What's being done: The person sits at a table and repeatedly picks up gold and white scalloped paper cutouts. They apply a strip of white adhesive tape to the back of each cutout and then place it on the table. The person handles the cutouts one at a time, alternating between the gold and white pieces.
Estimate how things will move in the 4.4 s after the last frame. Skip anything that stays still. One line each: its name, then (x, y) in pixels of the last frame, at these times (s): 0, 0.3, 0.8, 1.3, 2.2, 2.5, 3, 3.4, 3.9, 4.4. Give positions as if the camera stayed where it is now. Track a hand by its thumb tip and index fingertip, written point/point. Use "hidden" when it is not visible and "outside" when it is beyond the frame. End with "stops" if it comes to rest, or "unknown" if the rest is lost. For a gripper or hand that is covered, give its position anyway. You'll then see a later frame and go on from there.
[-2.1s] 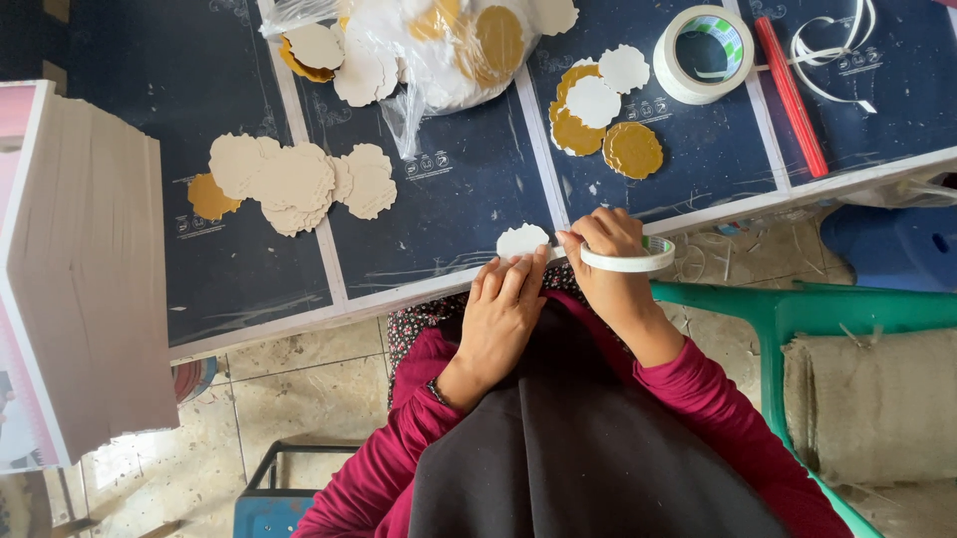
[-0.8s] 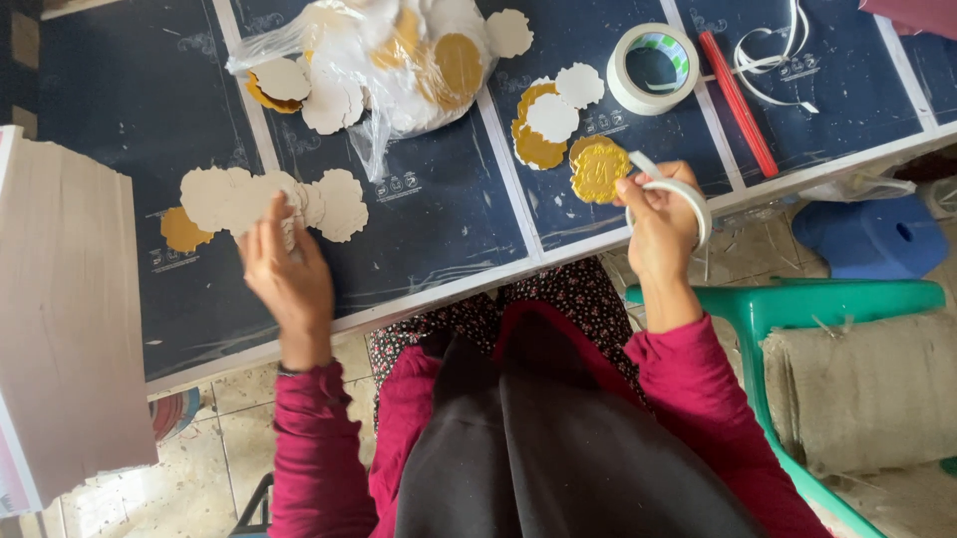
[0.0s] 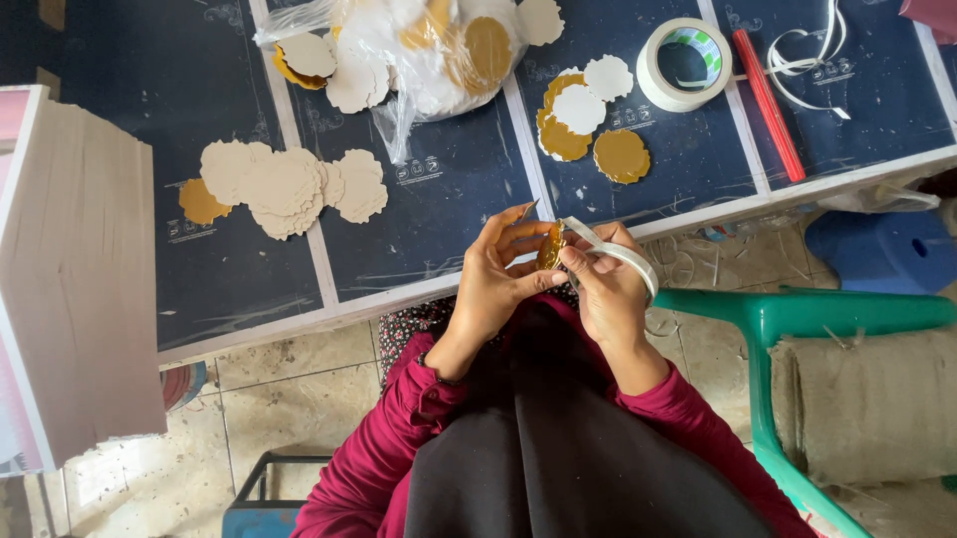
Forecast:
thin white tape roll: (621, 269) (629, 272) (651, 243) (646, 258) (576, 251) (590, 248) (601, 267) (607, 287) (674, 213) (746, 200)
gold and white scalloped cutout: (552, 247) (547, 245) (538, 245) (505, 234) (505, 250) (510, 248) (506, 246) (504, 245) (506, 245) (437, 210)
gold and white scalloped cutout: hidden hidden hidden hidden hidden hidden hidden (617, 178) (616, 173) (674, 157)
left hand: (573, 279)/(533, 203) (567, 280)/(520, 206) (540, 270)/(538, 191) (487, 243)/(486, 201) (496, 266)/(485, 215) (495, 265)/(486, 217) (506, 277)/(516, 249) (511, 283)/(525, 252) (512, 273)/(529, 242) (419, 224)/(413, 194)
right hand: (565, 246)/(586, 247) (564, 249)/(589, 249) (576, 222)/(605, 210) (594, 222)/(596, 240) (506, 253)/(525, 264) (520, 254)/(544, 257) (526, 252)/(557, 255) (548, 237)/(567, 247) (615, 190)/(640, 151) (692, 149)/(713, 158)

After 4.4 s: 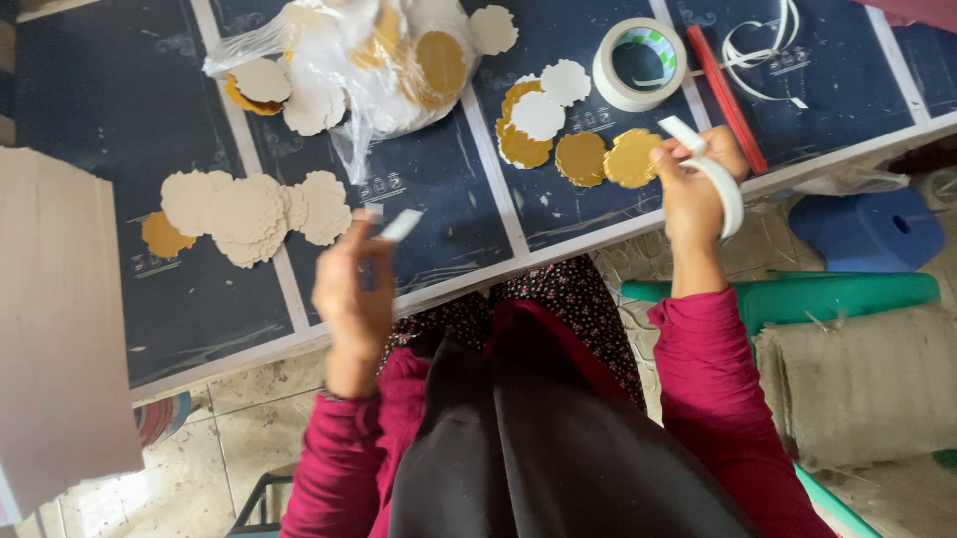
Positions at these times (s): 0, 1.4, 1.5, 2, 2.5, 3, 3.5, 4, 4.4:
thin white tape roll: (710, 194) (729, 202) (700, 218) (607, 271) (614, 278) (768, 211) (651, 201) (620, 259) (585, 294)
gold and white scalloped cutout: (634, 157) (688, 155) stops
gold and white scalloped cutout: hidden (637, 165) (603, 190) (539, 261) (534, 267) (712, 140) (706, 145) stops
gold and white scalloped cutout: hidden hidden hidden (587, 163) (587, 163) (587, 163) (589, 161) (557, 202) (502, 282)
left hand: (383, 241)/(371, 213) (429, 256)/(420, 227) (502, 272)/(477, 214) (549, 295)/(506, 216) (551, 300)/(508, 225) (381, 251)/(369, 227) (374, 255)/(359, 228) (499, 259)/(469, 220) (493, 284)/(467, 242)
right hand: (654, 146)/(674, 155) (664, 155)/(695, 163) (623, 177)/(654, 179) (554, 253)/(568, 250) (551, 256)/(572, 250) (718, 153)/(740, 146) (597, 168)/(622, 155) (582, 211)/(613, 218) (536, 261)/(552, 260)

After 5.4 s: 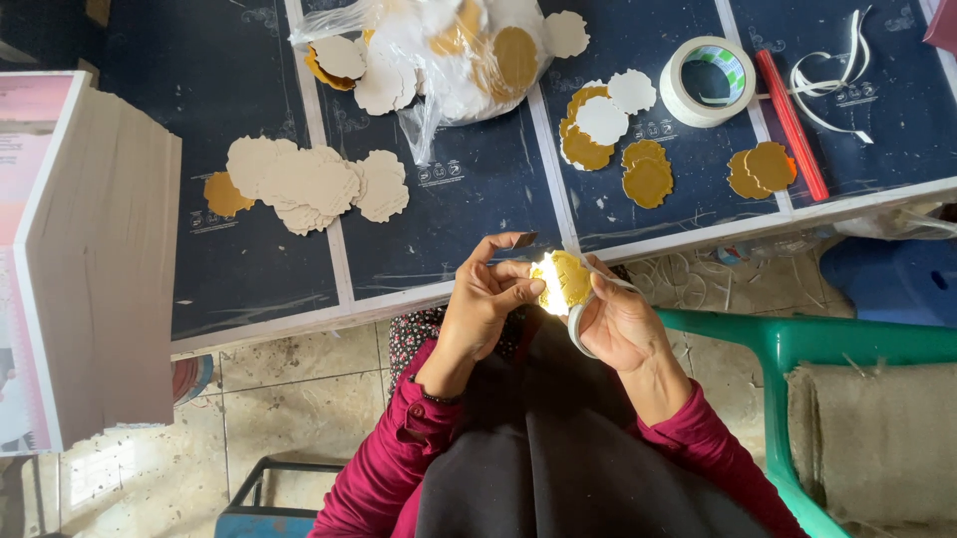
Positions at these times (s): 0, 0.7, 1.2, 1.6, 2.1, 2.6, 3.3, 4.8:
thin white tape roll: (604, 317) (607, 319) (639, 303) (674, 291) (606, 265) (593, 260) (614, 252) (607, 278)
gold and white scalloped cutout: (561, 282) (570, 291) (560, 271) (522, 242) (512, 252) (508, 252) (512, 248) (529, 256)
left hand: (544, 285)/(526, 239) (556, 294)/(545, 241) (543, 280)/(517, 226) (507, 250)/(523, 234) (497, 269)/(502, 220) (505, 273)/(496, 207) (507, 276)/(524, 241) (553, 291)/(527, 214)
right hand: (592, 272)/(579, 255) (598, 287)/(582, 262) (590, 281)/(605, 266) (636, 246)/(622, 257) (536, 253)/(540, 277) (523, 254)/(533, 276) (531, 254)/(557, 257) (533, 264)/(556, 258)

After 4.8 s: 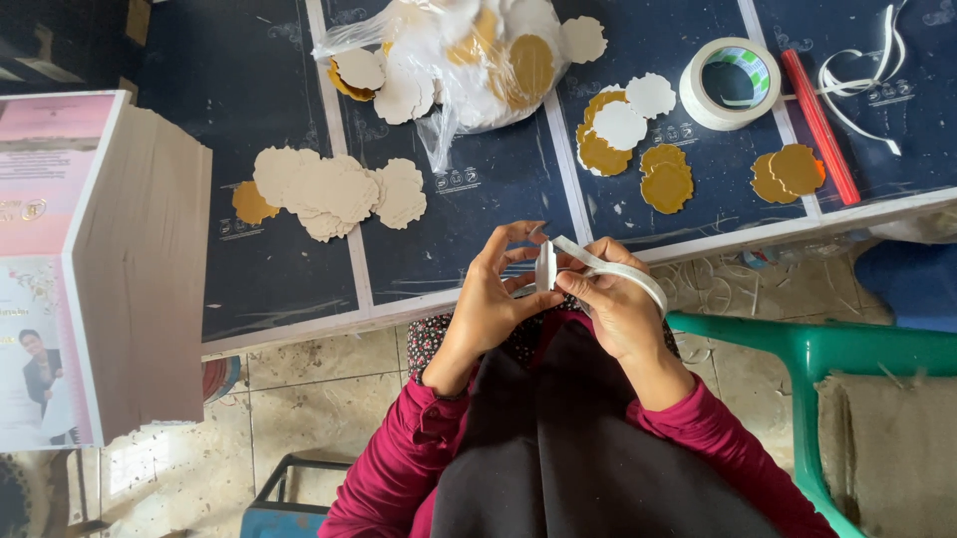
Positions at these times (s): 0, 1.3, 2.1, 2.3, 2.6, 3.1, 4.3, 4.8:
thin white tape roll: (625, 288) (632, 302) (642, 291) (661, 288) (664, 284) (642, 292) (624, 274) (615, 270)
gold and white scalloped cutout: (546, 267) (561, 270) (563, 274) (546, 262) (471, 231) hidden hidden hidden
white-backed scalloped cutout: hidden hidden hidden (572, 268) (576, 254) (563, 262) (539, 264) (536, 264)
left hand: (570, 302)/(544, 224) (567, 297)/(542, 230) (567, 299)/(537, 232) (558, 289)/(519, 213) (456, 235)/(441, 192) (548, 278)/(561, 238) (526, 288)/(533, 241) (529, 278)/(524, 230)
right hand: (550, 273)/(573, 268) (576, 277)/(587, 266) (574, 274)/(594, 264) (591, 268)/(614, 252) (601, 259)/(622, 250) (586, 265)/(603, 261) (553, 264)/(556, 283) (546, 262)/(560, 282)

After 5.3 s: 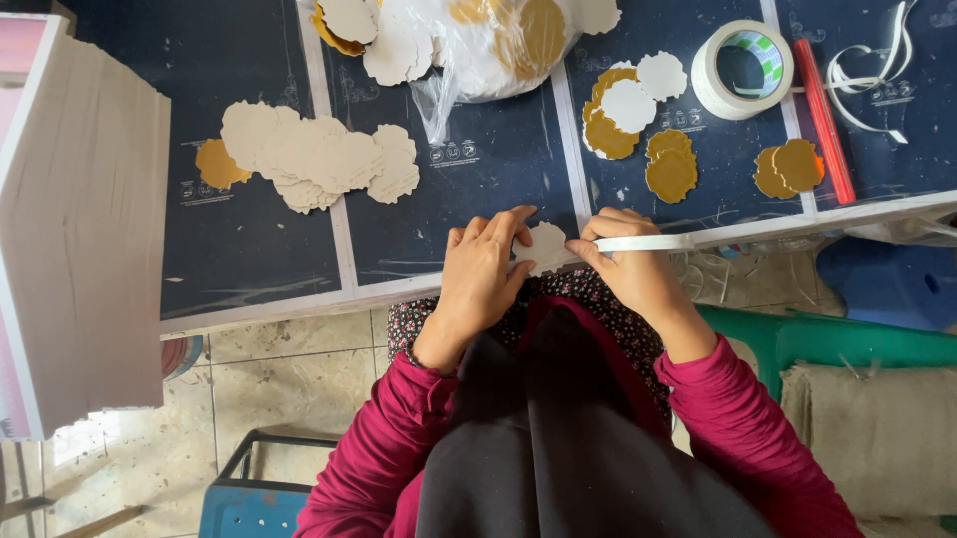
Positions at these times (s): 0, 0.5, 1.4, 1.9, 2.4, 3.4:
thin white tape roll: (643, 244) (637, 270) (733, 198) (756, 213) (674, 257) (640, 242)
white-backed scalloped cutout: (541, 247) (540, 245) (543, 239) (355, 160) hidden hidden
gold and white scalloped cutout: (671, 176) (671, 176) (667, 170) (653, 196) (542, 245) (543, 251)
left hand: (527, 267)/(530, 214) (541, 284)/(561, 261) (550, 262)/(569, 244) (366, 181)/(360, 150) (537, 251)/(557, 228) (523, 270)/(526, 205)
right hand: (565, 241)/(589, 254) (570, 242)/(581, 254) (667, 184)/(691, 157) (680, 180)/(705, 178) (609, 230)/(608, 247) (562, 245)/(586, 259)

